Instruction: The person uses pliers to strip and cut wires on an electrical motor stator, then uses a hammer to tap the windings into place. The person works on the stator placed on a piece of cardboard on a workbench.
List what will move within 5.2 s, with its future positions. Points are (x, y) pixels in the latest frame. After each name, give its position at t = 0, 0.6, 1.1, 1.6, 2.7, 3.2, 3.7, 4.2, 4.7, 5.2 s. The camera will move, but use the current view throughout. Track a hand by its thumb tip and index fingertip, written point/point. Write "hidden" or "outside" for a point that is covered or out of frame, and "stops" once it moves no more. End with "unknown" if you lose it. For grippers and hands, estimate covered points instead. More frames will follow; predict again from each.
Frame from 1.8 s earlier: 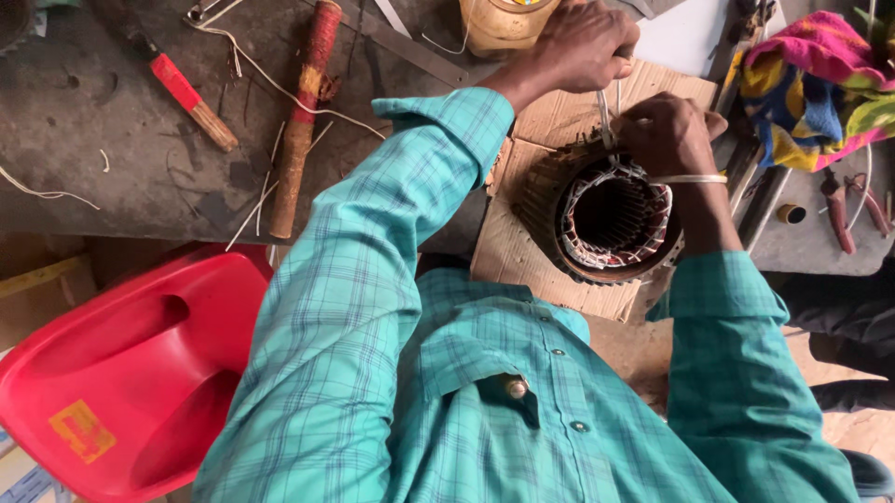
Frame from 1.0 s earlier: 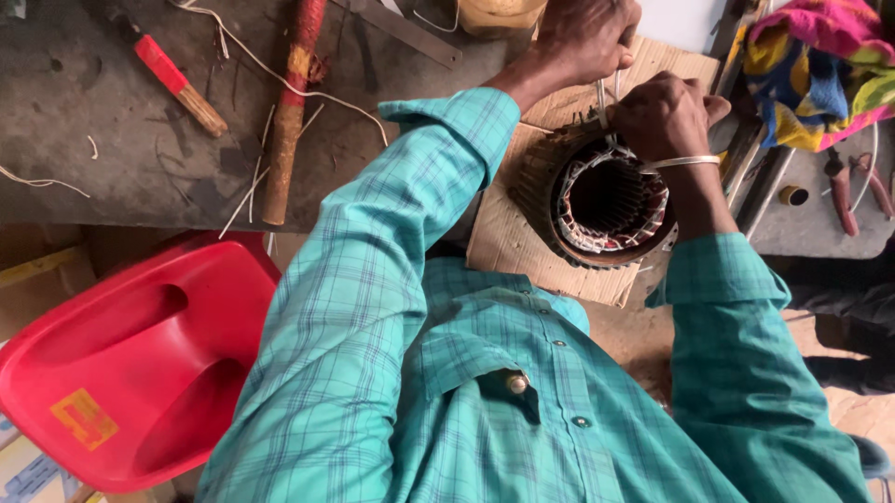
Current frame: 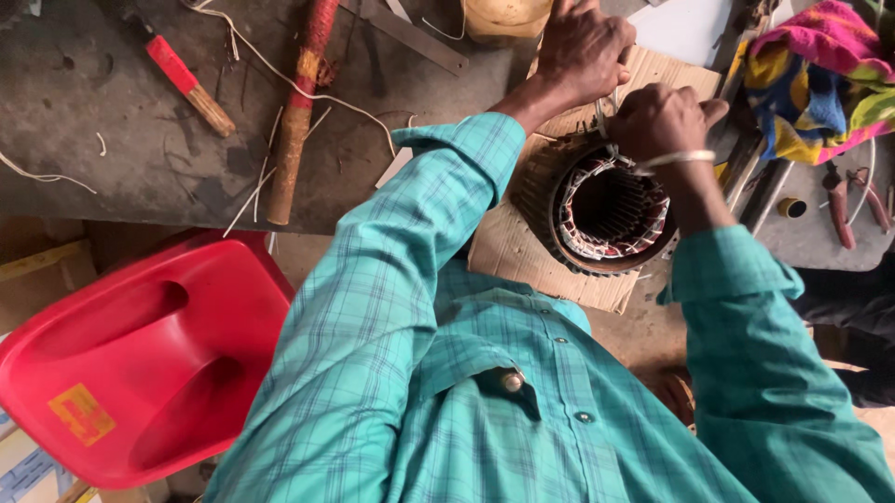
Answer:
ribbed motor stator with windings: (601, 203) (607, 202) (616, 209) (610, 197) (602, 173) stops
red-headed hammer with black grip: (764, 200) (764, 200) (764, 200) (764, 200) (764, 200) (764, 200) (761, 188) (755, 187) (773, 169) (706, 251)
left hand: (627, 76)/(610, 65) (640, 63)/(618, 56) (641, 67)/(630, 48) (612, 72)/(603, 66) unknown
right hand: (616, 121)/(627, 121) (623, 105)/(634, 104) (628, 119)/(640, 122) (617, 73)/(627, 63) (709, 273)/(695, 284) (710, 274)/(738, 263) (714, 240)/(740, 235) (684, 238)/(716, 229) (744, 224)/(732, 230) (687, 283)/(672, 278)

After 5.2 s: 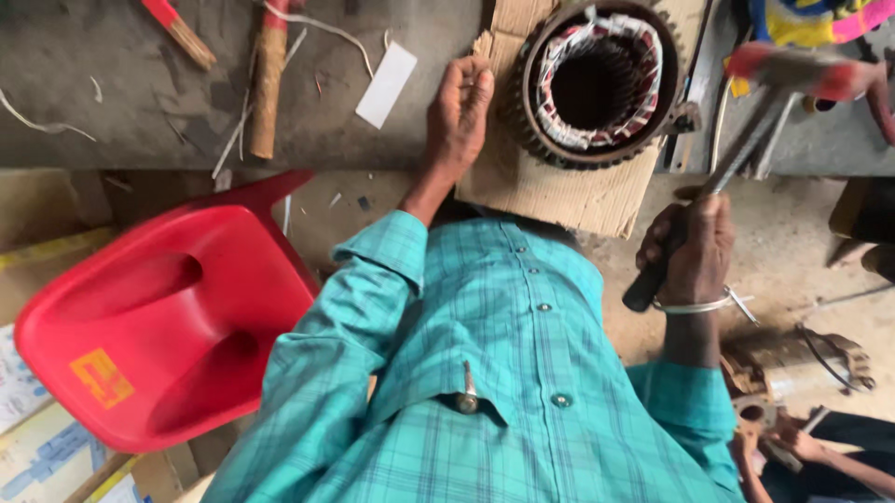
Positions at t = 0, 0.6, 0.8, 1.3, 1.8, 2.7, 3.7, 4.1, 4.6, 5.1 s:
ribbed motor stator with windings: (597, 84) (562, 98) (558, 87) (564, 99) (564, 100) (593, 95) (636, 52) (643, 42) (643, 33) (633, 25)
red-headed hammer with black grip: (730, 168) (550, 168) (529, 171) (505, 142) (497, 146) (646, 150) (725, 40) (744, 0) (676, 38) outside
left hand: (485, 78)/(483, 70) (473, 2)/outside outside (488, 13)/outside (486, 11)/outside (526, 9)/outside outside outside outside outside
right hand: (698, 200)/(681, 197) (517, 167)/(551, 128) (495, 159)/(530, 127) (452, 135)/(500, 124) (451, 148)/(495, 138) (649, 173)/(627, 117) (736, 45)/outside (728, 22)/outside (688, 43)/outside (766, 9)/outside

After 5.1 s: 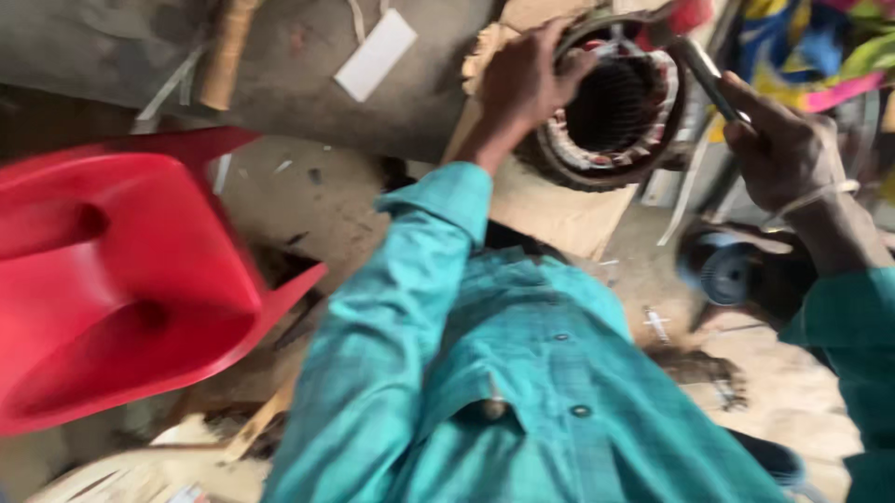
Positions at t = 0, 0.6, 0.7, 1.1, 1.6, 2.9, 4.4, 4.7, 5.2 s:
ribbed motor stator with windings: (607, 105) (609, 111) (607, 112) (611, 105) (621, 112) (618, 127) (608, 149) (605, 148) (606, 160)
red-headed hammer with black grip: (727, 105) (715, 132) (683, 142) (675, 112) (707, 116) (708, 176) (681, 192) (688, 207) (630, 237)
left hand: (598, 65)/(565, 30) (567, 48)/(556, 34) (552, 38)/(551, 36) (545, 33)/(550, 44) (546, 42)/(547, 45) (545, 54)/(544, 50) (550, 70)/(549, 73) (550, 69)/(553, 70) (558, 83)/(561, 82)
right hand: (722, 143)/(723, 97) (724, 170)/(710, 128) (715, 158)/(679, 133) (702, 131)/(657, 119) (705, 174)/(679, 137) (732, 203)/(717, 174) (720, 226)/(701, 190) (701, 241)/(685, 217) (640, 246)/(630, 218)

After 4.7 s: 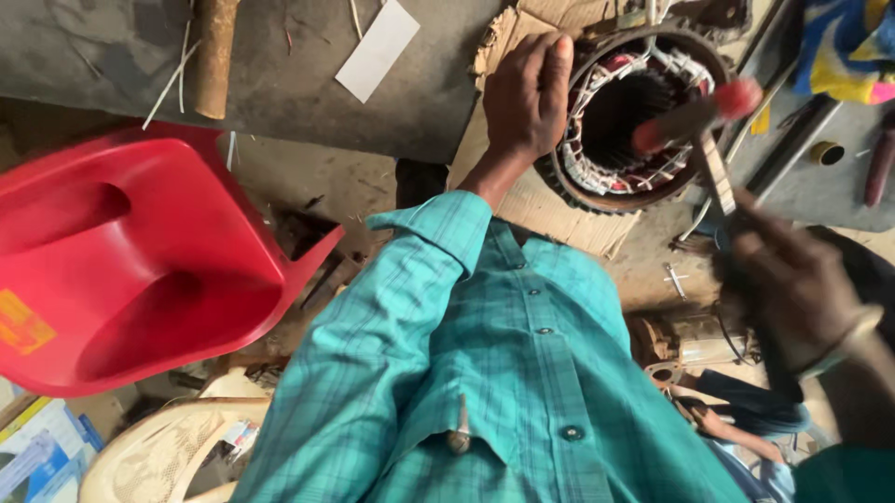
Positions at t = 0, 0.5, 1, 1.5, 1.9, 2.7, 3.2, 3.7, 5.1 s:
ribbed motor stator with windings: (638, 120) (637, 135) (649, 138) (693, 201) stops
red-headed hammer with black grip: (727, 207) (649, 244) (621, 226) (662, 247) (640, 260) (677, 285) (764, 298) (852, 208) (828, 181)
left hand: (565, 42)/(571, 36) (575, 58)/(582, 50) (600, 65)/(599, 53) (532, 120)/(537, 114) (467, 133)/(472, 127) (441, 143)/(446, 132) (405, 161)/(407, 148) (549, 214)/(540, 194) (626, 118)/(606, 92)
right hand: (735, 252)/(723, 215) (659, 258)/(653, 218) (628, 249)/(639, 215) (660, 270)/(670, 245) (643, 269)/(649, 256) (658, 299)/(687, 284) (772, 320)/(765, 284) (836, 219)/(859, 203) (775, 90)/(748, 121)

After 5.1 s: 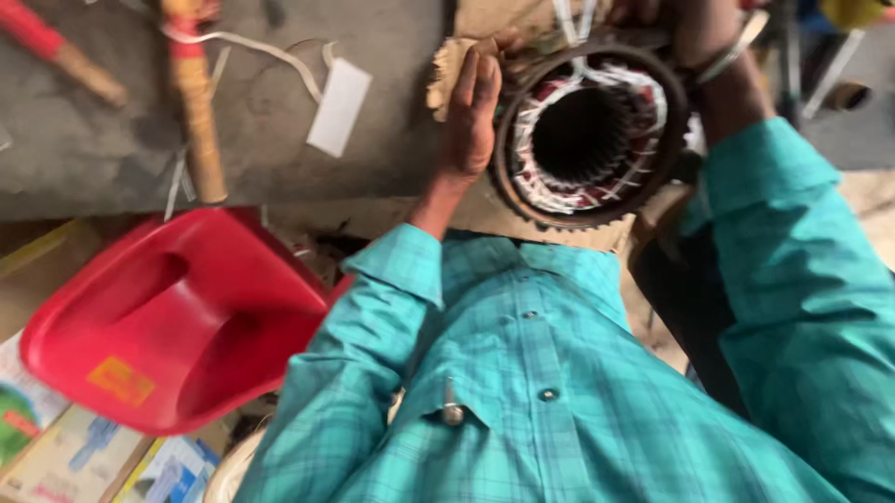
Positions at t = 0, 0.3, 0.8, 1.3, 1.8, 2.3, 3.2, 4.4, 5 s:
ribbed motor stator with windings: (587, 137) (538, 159) (528, 152) (563, 137) (593, 124) (593, 126) (573, 124) outside outside
red-headed hammer with black grip: (786, 63) (786, 63) (786, 63) (786, 63) (786, 63) (786, 63) (786, 63) (786, 63) (839, 17)
stained cardboard sheet: (524, 42) (524, 42) (524, 42) (524, 42) (539, 12) outside stops
left hand: (483, 73)/(478, 50) (416, 133)/(443, 96) (450, 139)/(455, 118) (480, 99)/(491, 107) (595, 37)/(565, 26) (575, 40)/outside outside/(476, 23) outside (695, 48)/outside
right hand: outside/(637, 30) (552, 38)/(568, 84) (488, 124)/(506, 114) (613, 83)/(608, 88) (739, 174)/(687, 177) (607, 223)/(598, 189) (751, 121)/(671, 64) (609, 164)/(600, 151) (806, 67)/(863, 50)

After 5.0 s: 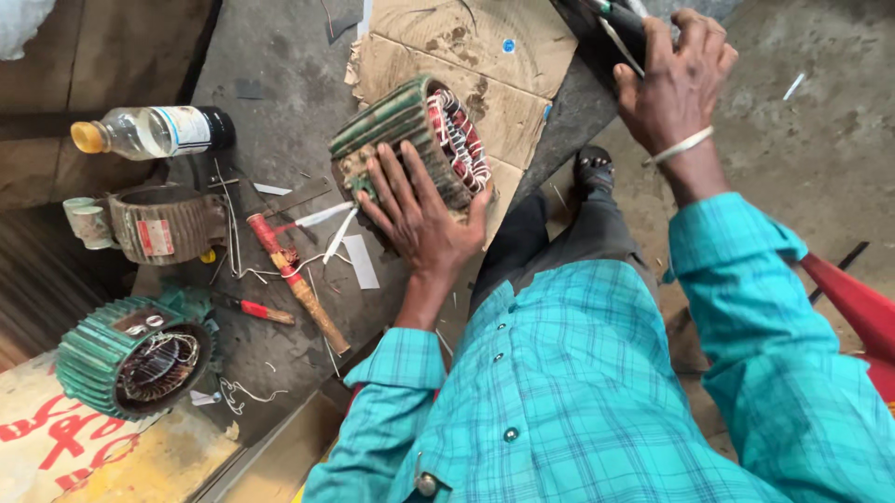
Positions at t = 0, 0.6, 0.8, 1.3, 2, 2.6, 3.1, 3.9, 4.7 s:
ribbed motor stator with windings: (413, 154) (395, 180) (398, 175) (361, 212) stops
red-headed hammer with black grip: (622, 20) (608, 26) (600, 52) (478, 178) (478, 178) (478, 178) hidden hidden hidden
long flat metal blade with wrapped handle: (590, 35) (590, 35) (590, 35) (590, 35) (520, 204) (395, 366) (414, 407) (533, 405) (578, 392)
left hand: (485, 187)/(397, 139) (422, 273)/(406, 207) (422, 272)/(407, 209) (427, 355)/(404, 350) (354, 359)/(349, 343) (390, 370)/(392, 348) (472, 307)/(485, 301) (511, 367)/(511, 356) (519, 364)/(513, 349)
right hand: (625, 74)/(646, 35) (626, 68)/(640, 23) (634, 69)/(643, 49) (624, 94)/(645, 58) (570, 178)/(585, 172) (516, 337)/(509, 304) (523, 439)/(544, 402) (526, 349)/(520, 334) (555, 317)/(541, 318)

